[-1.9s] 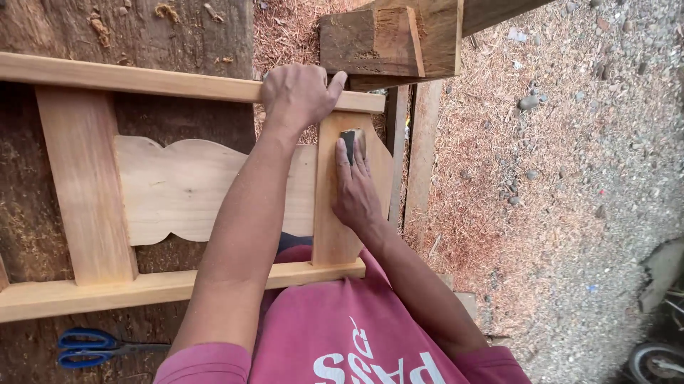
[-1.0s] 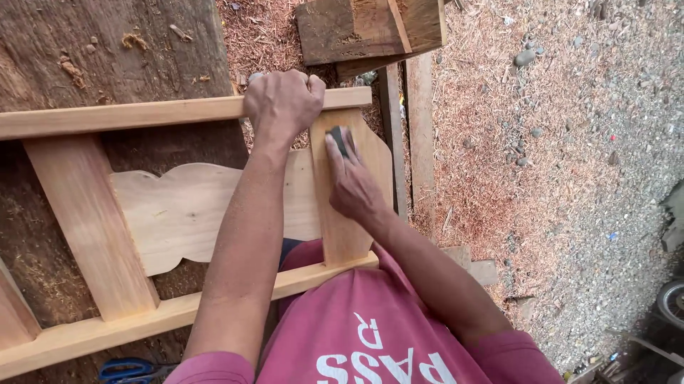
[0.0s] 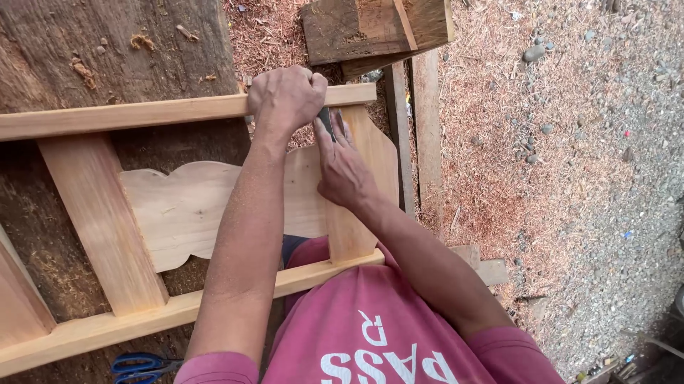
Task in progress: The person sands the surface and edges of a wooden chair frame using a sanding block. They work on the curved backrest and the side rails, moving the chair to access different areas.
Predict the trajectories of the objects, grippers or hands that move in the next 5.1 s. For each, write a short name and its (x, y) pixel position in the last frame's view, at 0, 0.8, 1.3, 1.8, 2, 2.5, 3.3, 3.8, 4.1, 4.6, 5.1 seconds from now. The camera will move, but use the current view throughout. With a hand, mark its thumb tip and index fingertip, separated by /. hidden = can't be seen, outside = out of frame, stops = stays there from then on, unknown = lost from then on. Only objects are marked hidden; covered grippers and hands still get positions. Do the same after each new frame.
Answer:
wooden chair back frame: (180, 214) (185, 209) (206, 204) (224, 204) (228, 201) (228, 204) (221, 204) (218, 202) (217, 201) (215, 202) (210, 204)
small dark sanding block: (326, 121) (365, 165) (388, 189) (391, 164) (394, 173) (403, 194) (388, 137) (378, 135) (395, 208) (398, 210) (399, 214)
left hand: (315, 73)/(309, 103) (314, 77)/(305, 102) (381, 74)/(359, 103) (378, 88)/(363, 99) (379, 89)/(362, 101) (381, 86)/(361, 104) (381, 88)/(358, 104) (379, 84)/(358, 100) (379, 82)/(358, 98) (376, 85)/(357, 100) (386, 69)/(351, 104)
right hand: (331, 175)/(319, 119) (367, 196)/(358, 164) (384, 223)/(382, 185) (382, 198)/(387, 158) (385, 213)/(391, 168) (395, 228)/(397, 188) (371, 179)/(384, 131) (374, 178)/(373, 130) (393, 244)/(390, 204) (389, 237)/(391, 204) (391, 241)/(395, 211)

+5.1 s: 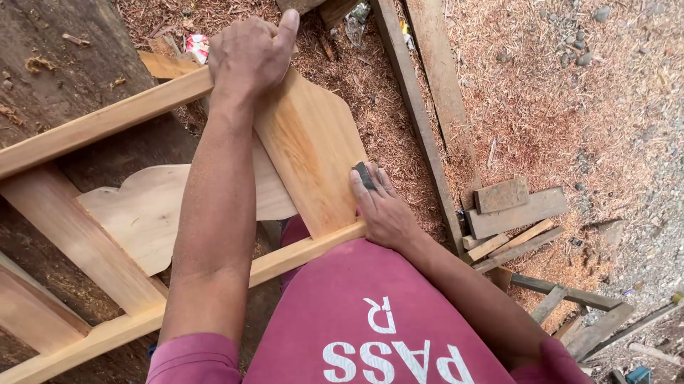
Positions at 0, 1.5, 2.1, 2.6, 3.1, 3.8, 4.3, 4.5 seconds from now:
wooden chair back frame: (139, 215) (141, 213) (141, 188) (175, 158) (189, 144) (185, 158) (171, 180) (169, 187)
small dark sanding block: (363, 176) (306, 90) (349, 116) (359, 96) (352, 78) (374, 136) (344, 75) (331, 54)
left hand: (293, 10)/(271, 66) (276, 19)/(265, 61) (269, 14)/(263, 51) (261, 15)/(253, 60) (251, 30)/(243, 66) (258, 30)/(250, 66) (266, 18)/(259, 55) (266, 18)/(251, 55)
right hand: (362, 207)/(355, 175) (315, 131)/(294, 87) (354, 163)/(338, 108) (347, 154)/(354, 96) (351, 138)/(343, 81) (393, 188)/(370, 133) (377, 122)/(336, 77) (387, 88)/(323, 70)

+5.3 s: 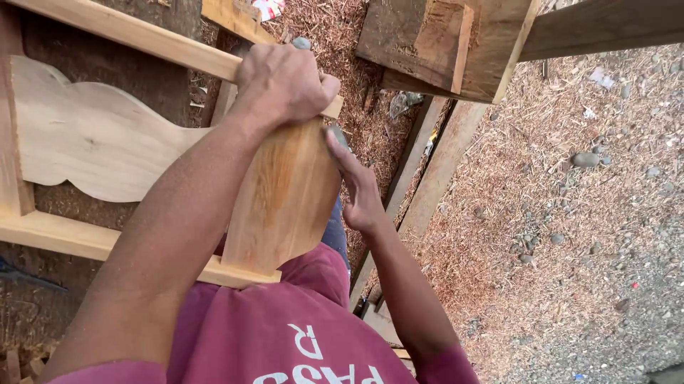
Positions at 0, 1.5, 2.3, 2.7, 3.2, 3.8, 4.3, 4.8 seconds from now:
small dark sanding block: (338, 137) (342, 141) (347, 126) (344, 123) (346, 136) (349, 132) (359, 159) (361, 168)
right hand: (345, 212)/(330, 139) (368, 192)/(339, 128) (368, 198)/(330, 126) (362, 198)/(324, 131) (372, 218)/(332, 143) (359, 184)/(336, 139) (361, 210)/(345, 166) (364, 226)/(344, 174)

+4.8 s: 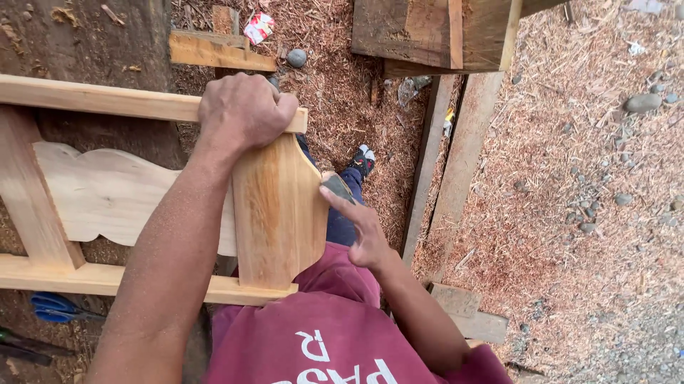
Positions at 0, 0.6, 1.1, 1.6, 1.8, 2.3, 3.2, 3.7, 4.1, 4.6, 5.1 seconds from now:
wooden chair back frame: (102, 195) (95, 203) (94, 201) (112, 216) (112, 216) (112, 216) (100, 231) (93, 180) (98, 191) (105, 202) (98, 205)
small dark sanding block: (336, 187) (308, 246) (298, 227) (410, 191) (483, 132) (314, 140) (330, 273) (322, 250) (325, 253) (318, 248) (302, 269)
left hand: (285, 97)/(265, 122) (281, 95)/(257, 118) (279, 95)/(258, 120) (260, 192)/(217, 176) (309, 193)/(257, 194) (343, 200)/(300, 174) (330, 271)/(339, 262) (317, 240)/(309, 217) (320, 247)/(314, 231) (315, 238)/(307, 233) (305, 262)/(299, 261)
right hand: (342, 246)/(323, 194) (296, 280)/(297, 241) (300, 268)/(282, 222) (443, 201)/(403, 182) (500, 132)/(470, 117) (372, 125)/(321, 110) (215, 289)/(214, 278) (226, 214)/(224, 228) (224, 224)/(228, 229) (221, 236)/(227, 234) (223, 228)/(224, 228)

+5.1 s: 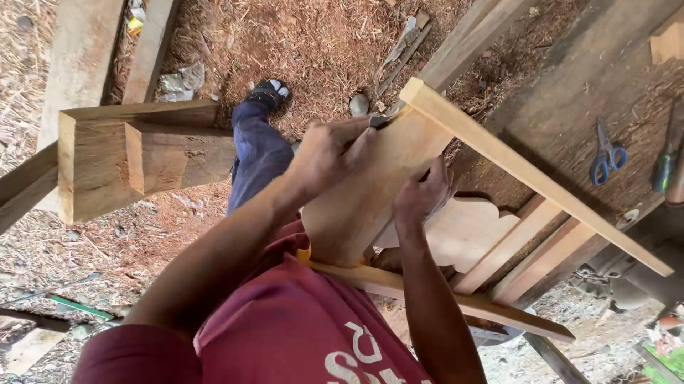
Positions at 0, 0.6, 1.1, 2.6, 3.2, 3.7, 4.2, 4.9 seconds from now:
small dark sanding block: (377, 122) (393, 114) (366, 114) (410, 106) (374, 128) (382, 125) (407, 110) (392, 114)
left hand: (367, 136)/(374, 134) (382, 129)/(394, 123) (360, 130)/(368, 128) (410, 117)/(407, 123) (368, 137)/(374, 132) (378, 132)/(378, 135) (410, 122)/(408, 121) (388, 111)/(375, 134)

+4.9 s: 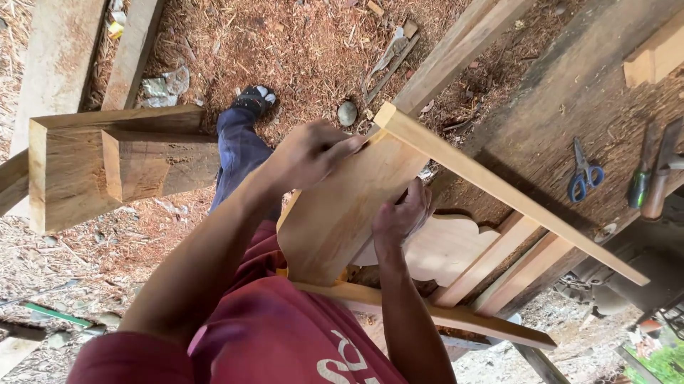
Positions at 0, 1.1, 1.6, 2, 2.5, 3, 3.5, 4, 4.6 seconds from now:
wooden chair back frame: (454, 251) (454, 259) (459, 265) (450, 256) (458, 266) (451, 259) (459, 268) (455, 260) (453, 262)
small dark sanding block: (363, 140) (313, 167) (373, 168) (371, 244) (374, 209) (406, 171) (408, 159) (400, 185) (343, 174)
left hand: (358, 138)/(347, 159) (304, 192)/(310, 162) (363, 189)/(377, 161) (361, 260)/(372, 249) (365, 229)/(374, 215) (397, 190)/(405, 174) (402, 178)/(407, 157) (398, 205)/(404, 179) (349, 191)/(343, 157)
right hand: (391, 192)/(398, 196) (397, 195)/(402, 196) (396, 205)/(408, 181) (402, 210)/(414, 192) (407, 222)/(418, 206) (402, 215)/(415, 198) (412, 226)/(421, 218) (404, 221)/(417, 215) (505, 288)/(509, 280)

